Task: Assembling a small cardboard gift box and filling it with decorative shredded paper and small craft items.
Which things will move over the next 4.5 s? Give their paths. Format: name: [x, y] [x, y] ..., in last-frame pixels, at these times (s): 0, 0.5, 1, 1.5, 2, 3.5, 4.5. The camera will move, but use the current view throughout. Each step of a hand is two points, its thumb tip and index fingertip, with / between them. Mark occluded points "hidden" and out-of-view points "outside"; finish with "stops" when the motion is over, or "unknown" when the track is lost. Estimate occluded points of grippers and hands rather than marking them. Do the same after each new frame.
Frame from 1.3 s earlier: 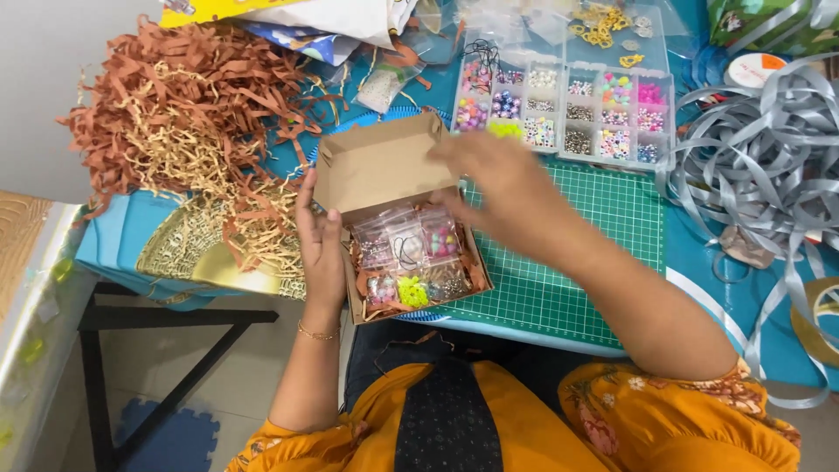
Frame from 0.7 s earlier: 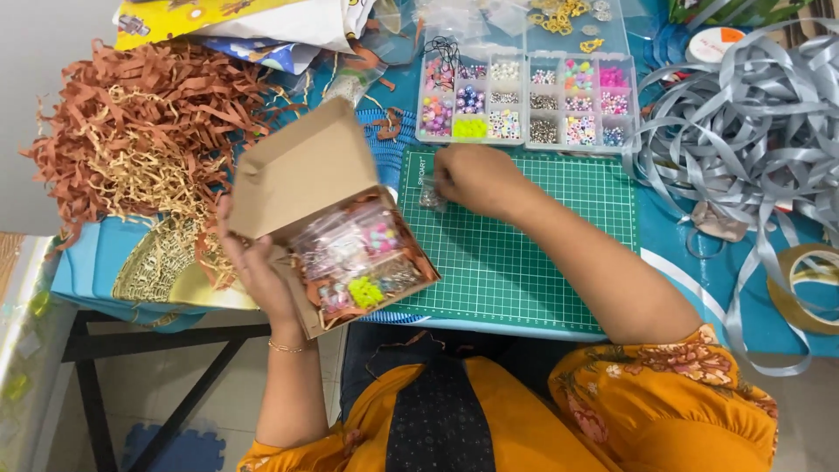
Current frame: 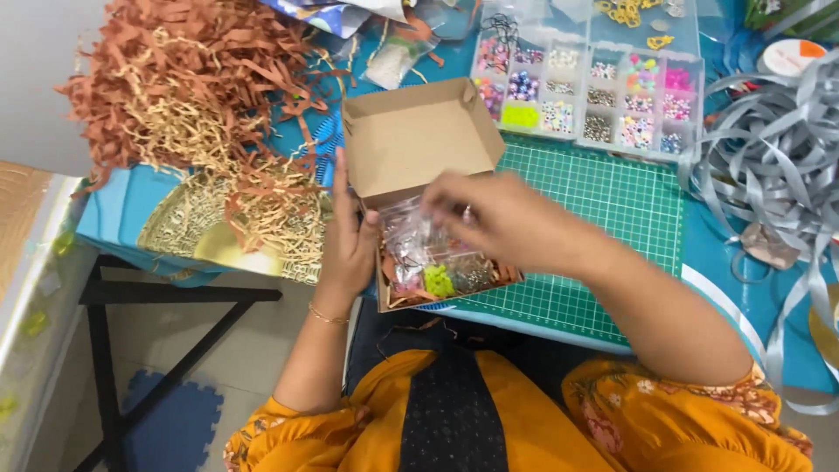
small brown cardboard gift box: [427, 197] [427, 197] [602, 177] [608, 231] [613, 235] [602, 236] [594, 234]
small clear bag of beads: [438, 229] [578, 221] [578, 221] [578, 221] [578, 221] hidden hidden
left hand: [373, 213]/[339, 153] [376, 212]/[339, 153] [544, 162]/[509, 94] [522, 192]/[548, 154] [531, 201]/[537, 157] [520, 285]/[506, 228] [525, 284]/[527, 252]
right hand: [440, 223]/[425, 218] [511, 121]/[526, 133] [677, 155]/[682, 141] [693, 212]/[706, 169] [714, 215]/[715, 188] [674, 292]/[698, 250] [629, 308]/[669, 274]

